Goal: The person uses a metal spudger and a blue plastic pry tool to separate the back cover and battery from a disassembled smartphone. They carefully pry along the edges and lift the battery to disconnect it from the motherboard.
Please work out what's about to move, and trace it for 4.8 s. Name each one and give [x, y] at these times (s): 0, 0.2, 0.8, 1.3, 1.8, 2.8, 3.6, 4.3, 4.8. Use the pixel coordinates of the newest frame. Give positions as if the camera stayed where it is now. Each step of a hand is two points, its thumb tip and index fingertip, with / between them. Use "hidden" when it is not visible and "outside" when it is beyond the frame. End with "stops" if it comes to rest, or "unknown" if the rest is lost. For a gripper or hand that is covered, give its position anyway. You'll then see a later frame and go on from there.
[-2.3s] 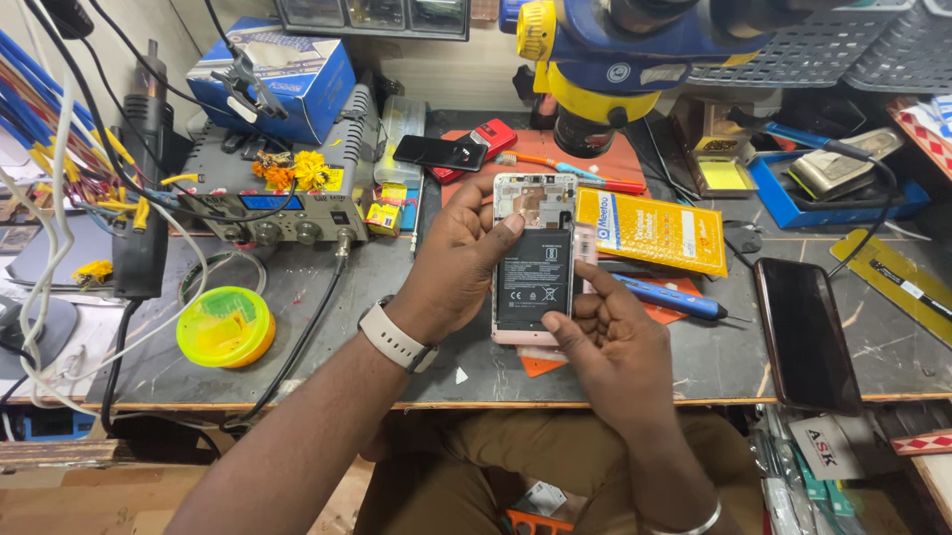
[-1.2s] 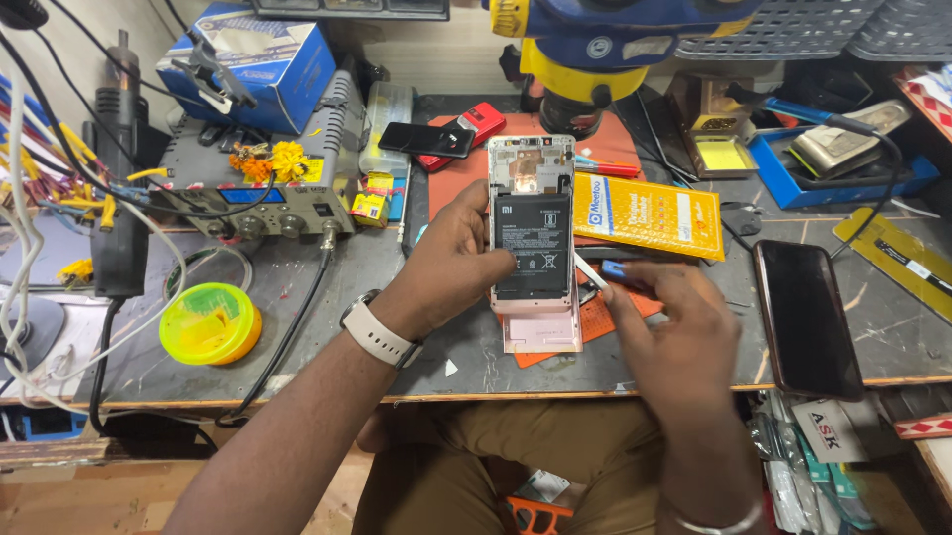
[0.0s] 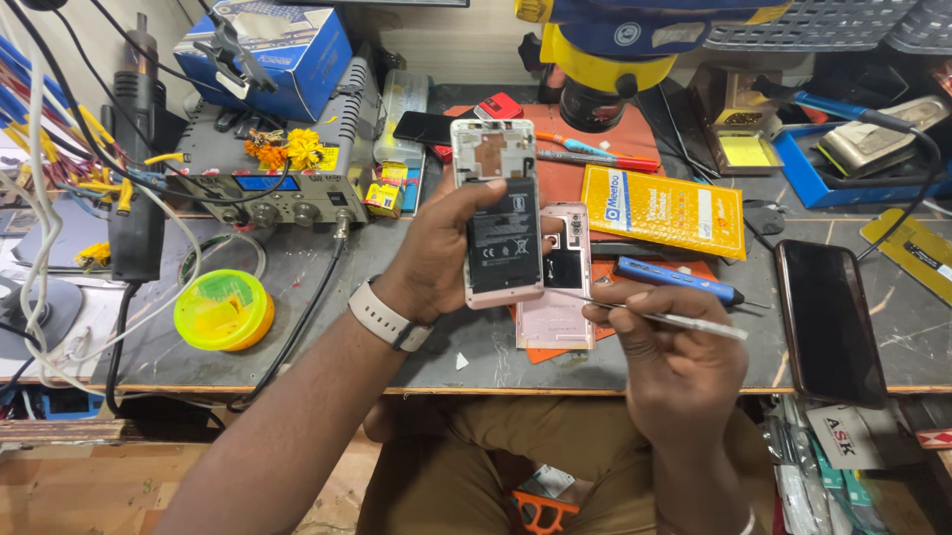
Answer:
opened smartphone with black battery: [498, 213] [509, 222] [504, 220] [489, 213] [491, 216] [490, 211] [481, 208] [495, 208] [469, 201]
metal spudger: [654, 315] [634, 314] [594, 332] [573, 347] [582, 339] [587, 315] [554, 336] [605, 303] [572, 315]
left hand: [493, 187]/[513, 168] [475, 158]/[533, 168] [453, 159]/[529, 179] [427, 142]/[513, 177] [434, 148]/[518, 183] [430, 146]/[506, 155] [404, 156]/[511, 180] [434, 149]/[515, 163] [398, 153]/[492, 161]
right hand: [618, 315]/[637, 303] [610, 317]/[626, 303] [575, 322]/[571, 308] [569, 336]/[556, 323] [569, 331]/[563, 318] [587, 312]/[566, 292] [564, 349]/[544, 322] [593, 307]/[582, 289] [583, 323]/[559, 297]

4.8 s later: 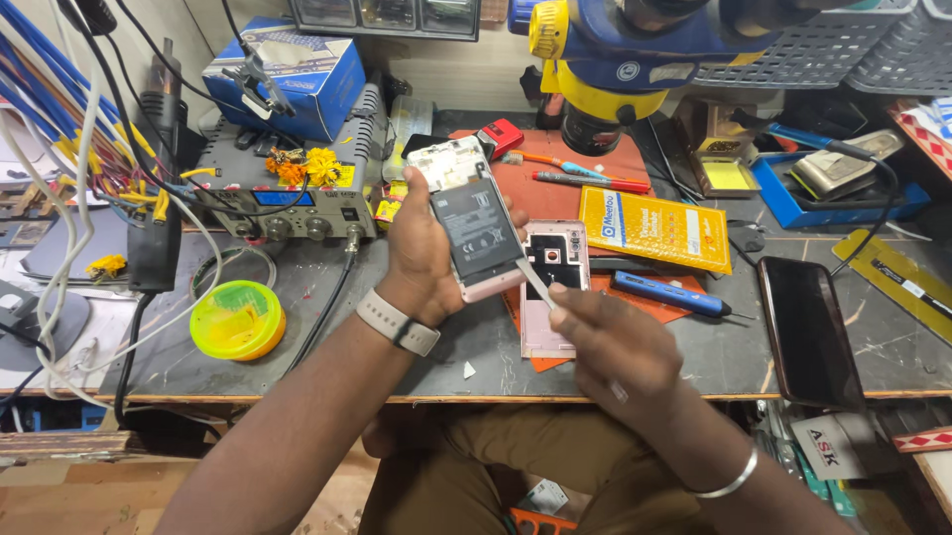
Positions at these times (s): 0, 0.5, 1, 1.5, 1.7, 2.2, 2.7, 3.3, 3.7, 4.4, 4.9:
opened smartphone with black battery: [469, 218] [477, 221] [466, 220] [466, 213] [475, 212] [486, 207] [489, 204] [492, 203] [492, 204] [498, 204] [502, 210]
metal spudger: [571, 327] [588, 308] [566, 321] [558, 329] [577, 329] [572, 337] [552, 340] [590, 322] [599, 325] [595, 320] [611, 321]
left hand: [402, 173]/[491, 182] [410, 164]/[493, 181] [396, 170]/[480, 178] [391, 164]/[490, 176] [398, 162]/[493, 166] [485, 177]/[471, 166] [534, 225]/[496, 164] [528, 231]/[511, 164] [525, 246]/[496, 176] [526, 239]/[509, 180] [532, 258]/[507, 172]
right hand: [581, 335]/[559, 310] [594, 321]/[567, 301] [572, 337]/[549, 307] [557, 333]/[546, 311] [557, 320]/[564, 297] [559, 334]/[572, 325] [540, 336]/[554, 331] [576, 327]/[583, 314] [587, 329]/[592, 315] [571, 312]/[579, 303] [591, 326]/[593, 309]

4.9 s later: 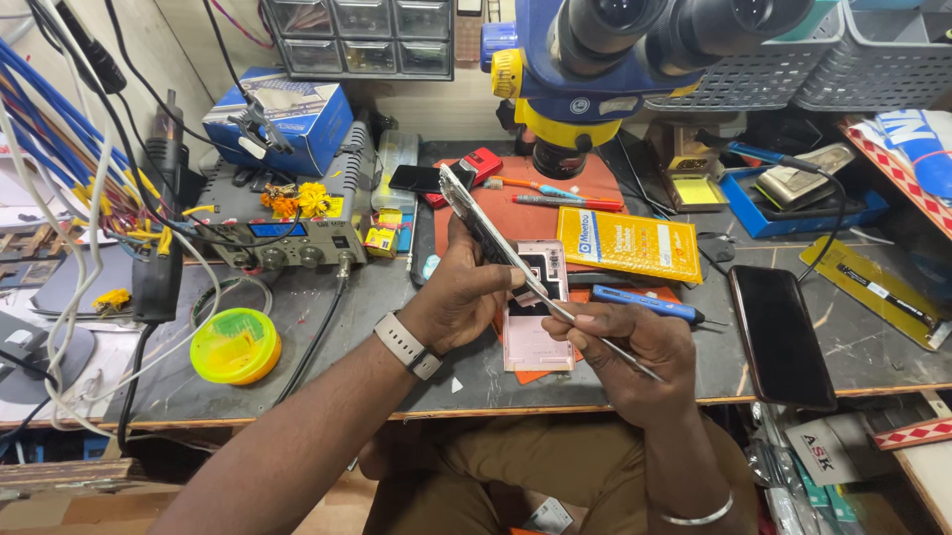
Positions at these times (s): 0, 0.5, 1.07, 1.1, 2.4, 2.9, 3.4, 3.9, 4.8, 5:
opened smartphone with black battery: [488, 232] [488, 236] [493, 220] [493, 220] [509, 234] [511, 233] [511, 221] [513, 225] stops
metal spudger: [597, 333] [600, 339] [602, 339] [603, 340] [625, 335] [624, 340] [611, 355] [627, 334] [615, 321] [615, 322]
left hand: [518, 276]/[492, 196] [525, 277]/[495, 197] [532, 269]/[486, 181] [532, 268]/[486, 179] [539, 306]/[489, 182] [553, 301]/[486, 178] [549, 289]/[493, 181] [549, 281]/[497, 180] [544, 286]/[496, 183] [544, 289]/[498, 183]
right hand: [578, 338]/[578, 322] [578, 345]/[581, 329] [574, 327]/[579, 318] [574, 326]/[580, 316] [603, 336]/[604, 326] [596, 333]/[594, 311] [578, 323]/[577, 303] [610, 334]/[597, 308] stops

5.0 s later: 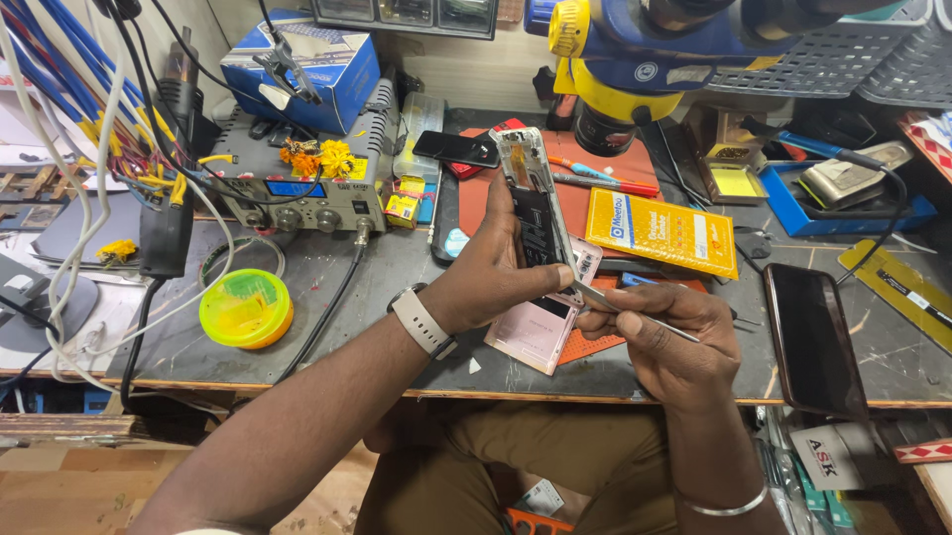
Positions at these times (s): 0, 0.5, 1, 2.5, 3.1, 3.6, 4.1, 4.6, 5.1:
opened smartphone with black battery: [535, 211] [540, 206] [544, 207] [539, 203] [537, 211] [554, 198] [549, 225] [527, 200] [550, 242]
metal spudger: [635, 314] [656, 325] [639, 348] [655, 320] [645, 320] [669, 319] [710, 337] [918, 435] [714, 330]
left hand: [564, 273]/[524, 158] [570, 271]/[505, 146] [582, 292]/[529, 151] [585, 278]/[532, 156] [568, 288]/[526, 155] [570, 252]/[547, 161] [565, 277]/[580, 242] [541, 253]/[547, 208] [567, 284]/[574, 240]
right hand: [632, 322]/[618, 296] [628, 317]/[619, 289] [606, 316]/[605, 297] [628, 307]/[624, 289] [621, 318]/[616, 294] [655, 317]/[644, 293] [651, 311]/[653, 282] outside [612, 287]/[601, 289]

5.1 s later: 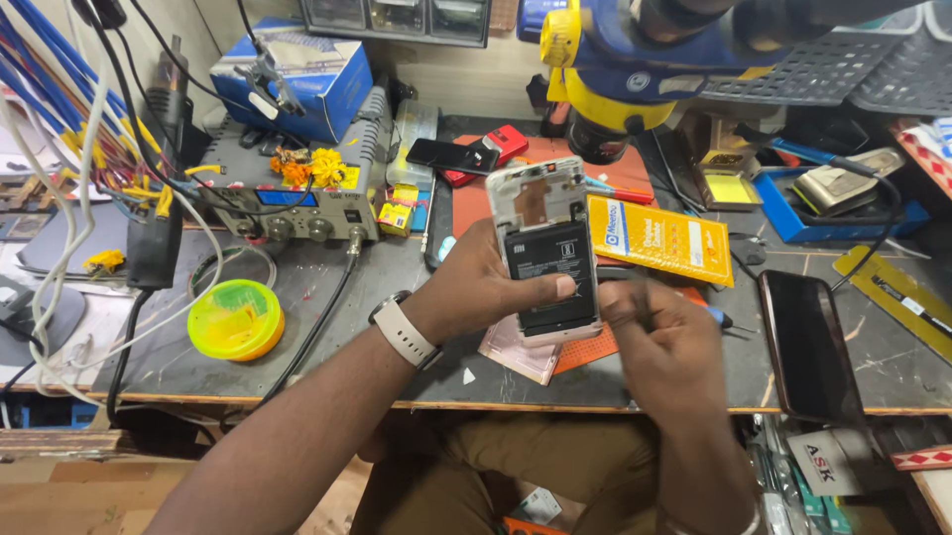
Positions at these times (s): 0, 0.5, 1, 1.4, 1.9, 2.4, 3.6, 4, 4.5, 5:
opened smartphone with black battery: [544, 250] [526, 266] [528, 302] [515, 290] [519, 255] [526, 257] [497, 245] [505, 251] [508, 250] [517, 249]
metal spudger: [714, 334] [635, 286] [653, 316] [639, 312] [659, 319] [620, 300] stops
blue pen-shaped electric tool: [714, 317] [714, 317] [714, 317] [714, 317] [714, 317] [714, 317] [733, 284] [651, 316] [645, 326] [637, 341]
left hand: [563, 292]/[569, 247] [536, 283]/[549, 246] [537, 322]/[559, 270] [535, 294]/[546, 247] [518, 253]/[529, 199] [526, 249]/[535, 206] [512, 240]/[519, 218] [523, 249]/[525, 215] [525, 247]/[521, 213] [534, 245]/[523, 213]
right hand: [607, 294]/[596, 296] [613, 295]/[619, 271] [616, 296]/[629, 283] [599, 313]/[611, 299] [599, 321]/[614, 308] [558, 350]/[578, 331] [720, 307]/[734, 282] [636, 326]/[673, 298] [625, 338]/[671, 312] [611, 360]/[670, 334]

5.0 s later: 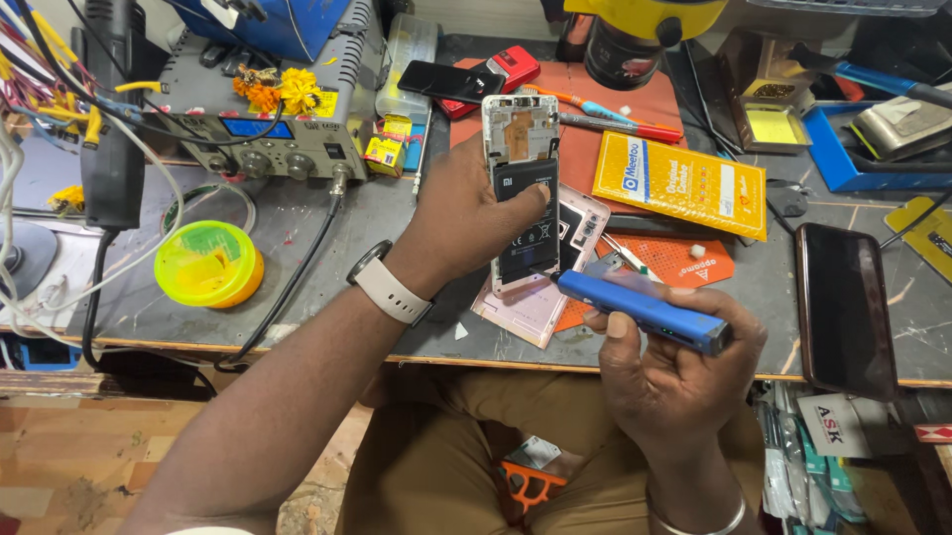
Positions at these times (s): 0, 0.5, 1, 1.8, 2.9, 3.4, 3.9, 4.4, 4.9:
opened smartphone with black battery: [522, 195] [529, 191] [532, 192] [537, 191] [491, 187] [438, 240] [454, 235] stops
blue pen-shaped electric tool: [643, 309] [648, 309] [647, 310] [648, 306] [696, 272] [668, 305] [658, 307] [638, 316] [661, 322]
left hand: [540, 191]/[531, 155] [547, 189]/[537, 157] [551, 189]/[539, 157] [550, 191]/[560, 184] [516, 206]/[518, 148] [464, 237]/[429, 182] [484, 242]/[458, 187] [491, 241]/[470, 191] [489, 241]/[474, 203]
right hand: [617, 319]/[684, 293] [624, 319]/[695, 295] [622, 318]/[692, 292] [631, 315]/[706, 304] [690, 277]/[763, 247] [650, 315]/[728, 276] [642, 318]/[724, 273] [625, 321]/[695, 281] [650, 332]/[726, 278]

